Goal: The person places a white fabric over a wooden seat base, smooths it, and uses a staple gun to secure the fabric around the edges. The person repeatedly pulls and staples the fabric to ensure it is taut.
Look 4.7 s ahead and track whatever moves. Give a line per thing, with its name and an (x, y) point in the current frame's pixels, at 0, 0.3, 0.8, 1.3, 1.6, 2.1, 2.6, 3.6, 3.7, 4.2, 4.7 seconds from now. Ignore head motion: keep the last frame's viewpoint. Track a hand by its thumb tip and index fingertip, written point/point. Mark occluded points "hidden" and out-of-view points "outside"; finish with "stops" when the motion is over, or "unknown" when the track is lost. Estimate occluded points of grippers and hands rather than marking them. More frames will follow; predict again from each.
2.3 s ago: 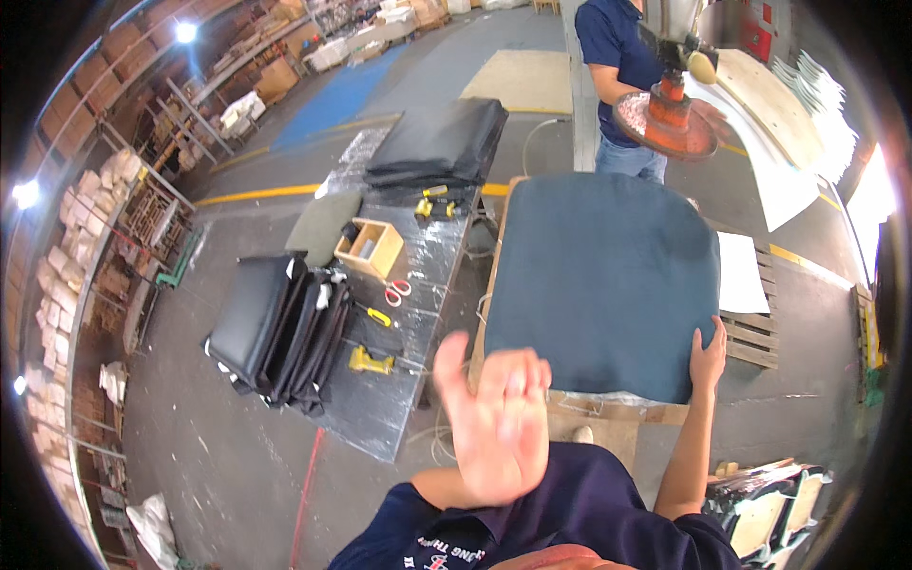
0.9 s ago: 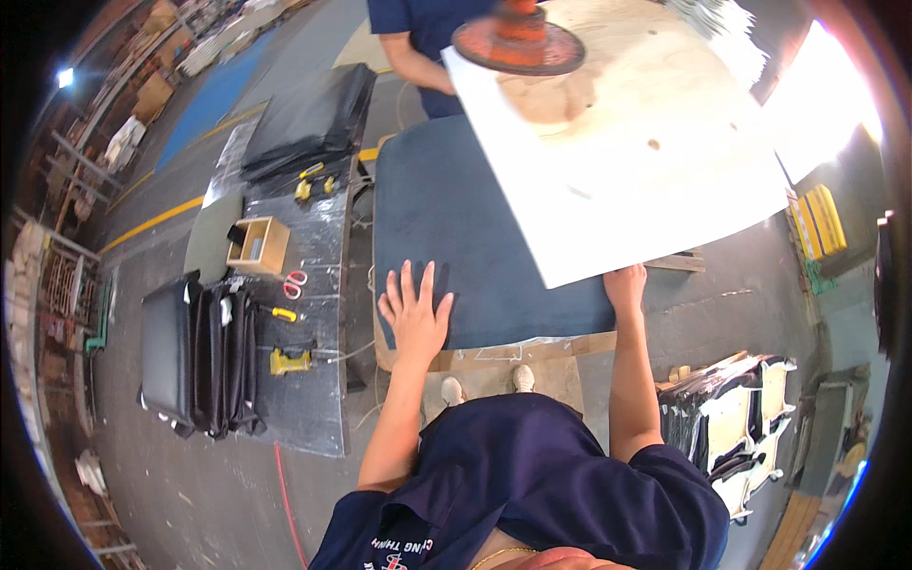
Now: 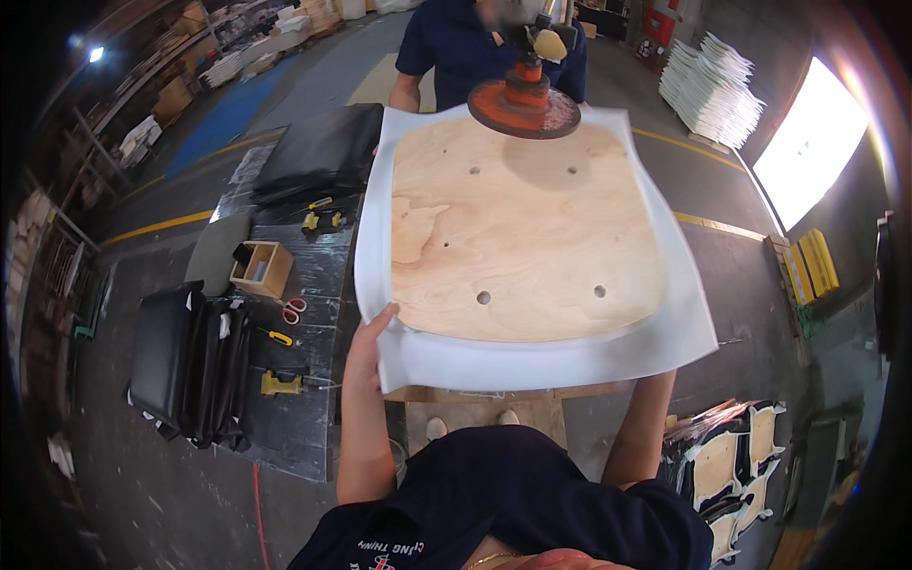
plywood seat base with white padding: (524, 235) (508, 245) (503, 243) (498, 248) (500, 253) (500, 264) (503, 261) (507, 266) (506, 265) (496, 267) (495, 271)
left hand: (390, 306)/(396, 297) (352, 301)/(376, 293) (363, 299)/(378, 287) (365, 311)/(375, 296) (373, 310)/(377, 308) (378, 333)/(377, 327) (415, 317)/(375, 287) (448, 307)/(441, 292) (449, 297)/(442, 286) (438, 278)/(426, 288) (438, 279)/(429, 290)
right hand: (675, 298)/(666, 274) (651, 304)/(639, 280) (648, 302)/(637, 277) (641, 303)/(632, 276) (641, 308)/(630, 284) (637, 312)/(629, 295) (591, 293)/(606, 270) (585, 285)/(597, 271) (579, 280)/(589, 264) (564, 288)/(578, 268) (574, 283)/(583, 263)

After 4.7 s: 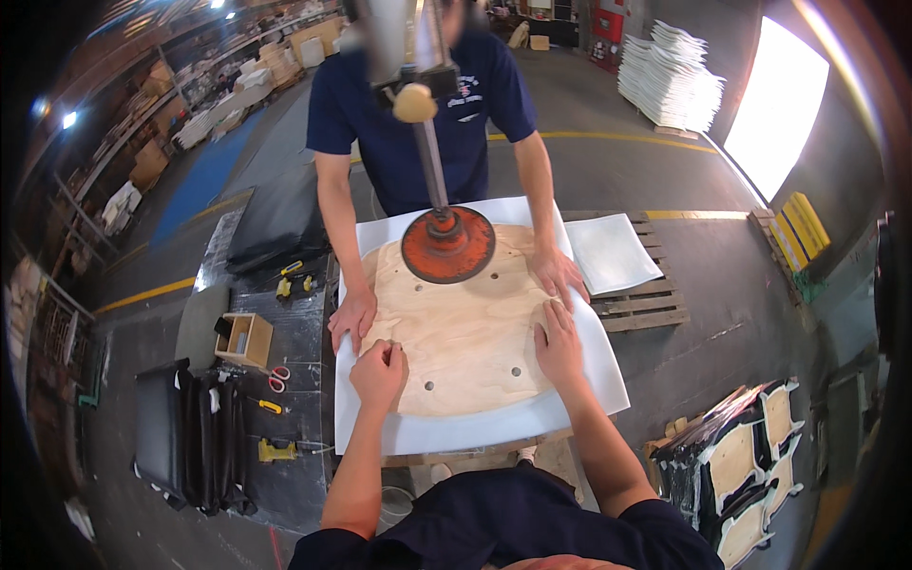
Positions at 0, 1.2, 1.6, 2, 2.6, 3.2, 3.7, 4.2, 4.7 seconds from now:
plywood seat base with white padding: (459, 325) (465, 325) (462, 324) (471, 316) (469, 314) (476, 314) (484, 310) stops
left hand: (399, 345)/(392, 356) (425, 352)/(410, 349) (432, 343)/(422, 347) (438, 337)/(427, 335) (457, 398)/(453, 388) (339, 424)/(336, 419) (330, 416)/(317, 406) (329, 416)/(321, 408) (321, 397)/(320, 399)
right hand: (541, 326)/(547, 304) (525, 337)/(532, 306) (524, 339)/(532, 308) (529, 332)/(536, 303) (536, 350)/(547, 320) (536, 379)/(542, 365) (549, 380)/(550, 365) (555, 382)/(555, 366) (554, 387)/(554, 370)

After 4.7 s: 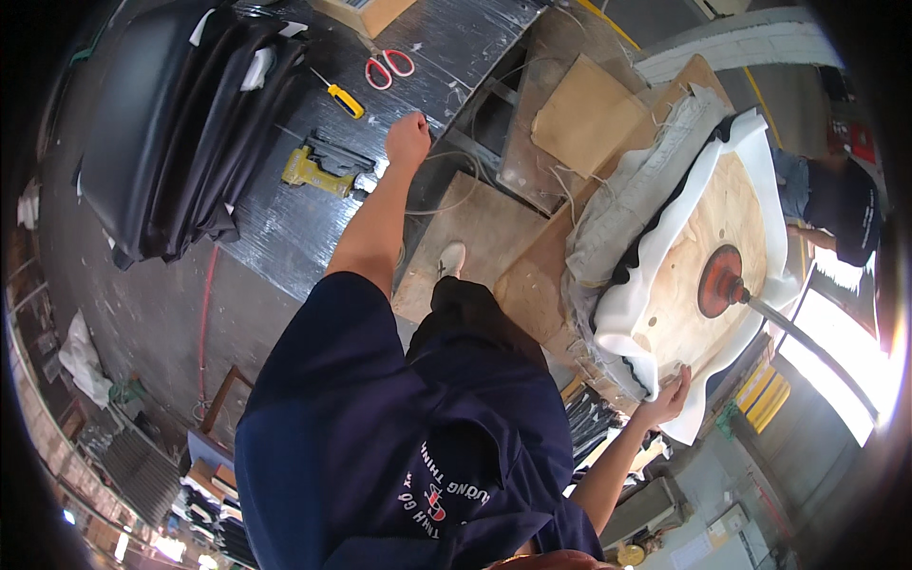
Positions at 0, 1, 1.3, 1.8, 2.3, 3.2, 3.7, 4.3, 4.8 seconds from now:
left hand: (427, 124)/(422, 125) (449, 92)/(450, 90) (455, 127)/(459, 115) (607, 168)/(619, 167) (703, 400)/(719, 382) (716, 406)/(719, 398) (663, 390)/(661, 380) (654, 387)/(652, 378) (662, 377)/(657, 359)
right hand: (675, 382)/(684, 367) (673, 381)/(681, 364) (675, 383)/(682, 366) (675, 372)/(681, 359) (682, 393)/(681, 383) (705, 421)/(704, 412) (696, 405)/(684, 403) (722, 561)/(723, 561) (749, 505)/(750, 513)

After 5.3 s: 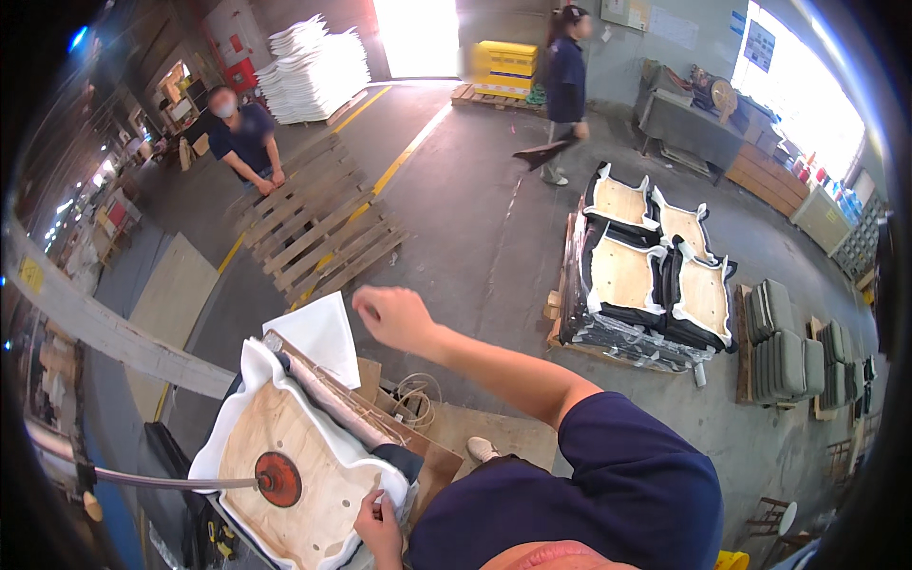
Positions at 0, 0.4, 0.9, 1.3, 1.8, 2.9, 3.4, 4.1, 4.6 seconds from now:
plywood seat base with white padding: (291, 477) (291, 477) (294, 488) (290, 482) (294, 479) (313, 487) (301, 493) (299, 503) (295, 510)
dark blue-grey upholstery cover: (396, 459) (396, 459) (396, 459) (396, 459) (396, 459) (352, 561) (377, 533) outside outside
cloth-padded wooden press turntable: (349, 402) (349, 402) (394, 540) (381, 549) (381, 549) outside (380, 540) (369, 525) (369, 525)
left hand: (386, 497)/(382, 494) (332, 529)/(332, 526) (354, 546)/(348, 541) (304, 512)/(293, 507) (313, 493)/(291, 489) outside/(376, 569) outside outside outside
right hand: (365, 312)/(361, 305) (390, 440)/(383, 429) (356, 424)/(348, 408) (331, 494)/(313, 481) (330, 478)/(314, 470) (333, 443)/(312, 443) (364, 460)/(347, 454) (372, 555)/outside (372, 564)/(372, 560)

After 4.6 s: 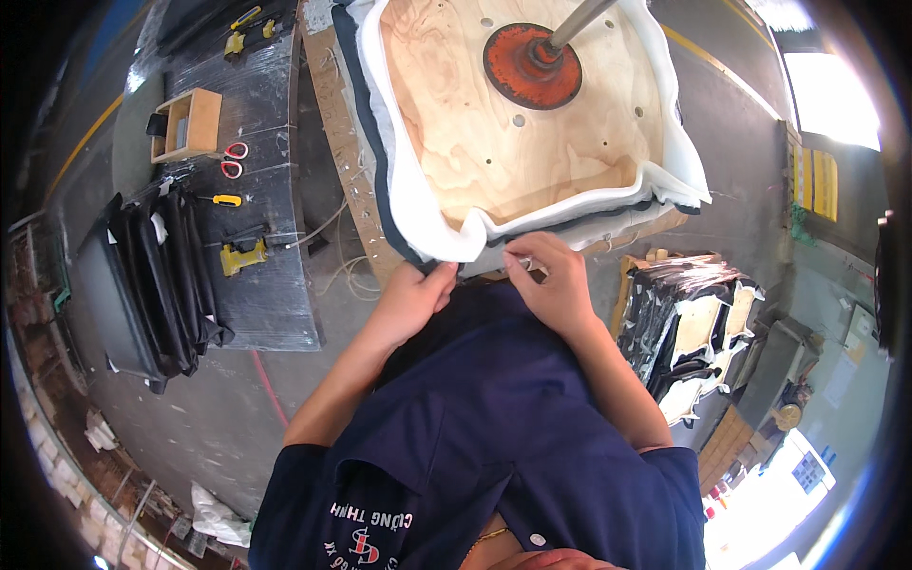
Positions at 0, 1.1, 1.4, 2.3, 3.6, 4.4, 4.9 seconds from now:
plywood seat base with white padding: (524, 107) (517, 103) (520, 103) (544, 92) (540, 79) (538, 88) (531, 89)
dark blue-grey upholstery cover: (428, 262) (464, 230) (464, 240) (549, 227) (485, 202) (677, 128) (680, 129)
cloth-padded wooden press turntable: (584, 235) (584, 235) (584, 235) (578, 234) (461, 224) (480, 244) (478, 245)
left hand: (453, 257)/(449, 287) (433, 237)/(418, 232) (417, 259)/(416, 255) (528, 235)/(536, 251) (446, 145)/(422, 146) (354, 148)/(332, 141) (353, 154)/(335, 145)
right hand: (509, 257)/(509, 251) (489, 239)/(496, 233) (502, 250)/(506, 244) (640, 211)/(616, 230) (502, 234)/(511, 215) (594, 216)/(600, 198) (597, 214)/(602, 197)

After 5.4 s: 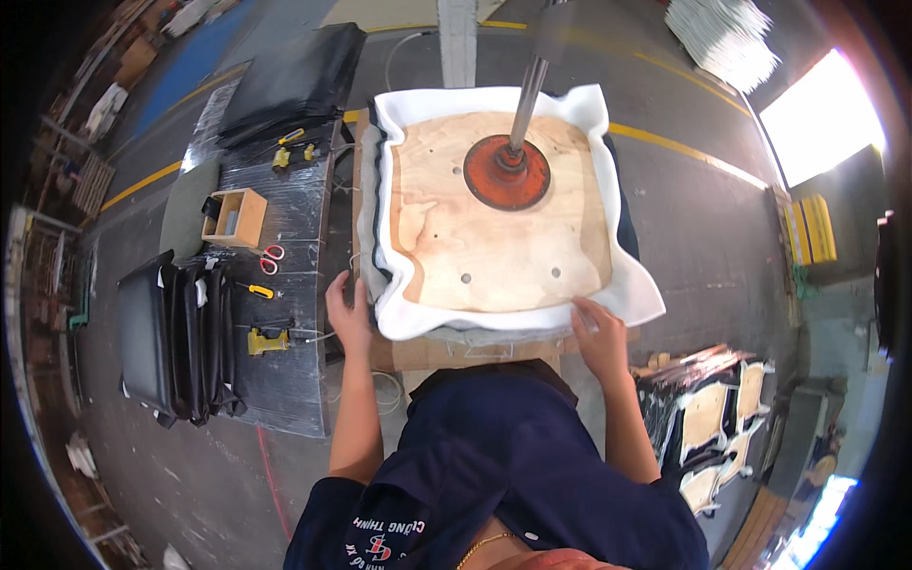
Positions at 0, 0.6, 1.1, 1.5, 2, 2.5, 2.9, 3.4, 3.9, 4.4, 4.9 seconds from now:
dark blue-grey upholstery cover: (624, 221) (638, 236) (367, 160) hidden hidden hidden hidden hidden hidden hidden hidden
left hand: (358, 282)/(344, 274) (381, 292)/(367, 300) (373, 279)/(386, 287) (361, 270)/(376, 275) (361, 244)/(373, 237) (377, 224)/(355, 209) (362, 233)/(355, 239) (355, 234)/(356, 232) (398, 202)/(369, 197) (399, 190)/(370, 188) (416, 200)/(381, 181)
right hand: (580, 311)/(581, 300) (637, 267)/(634, 268) (628, 255)/(621, 256) (627, 248)/(620, 249) (623, 225)/(614, 232) (641, 211)/(642, 203) (614, 224)/(632, 226) (615, 224)/(629, 224) (588, 207)/(608, 193) (592, 192)/(610, 188) (576, 205)/(605, 190)

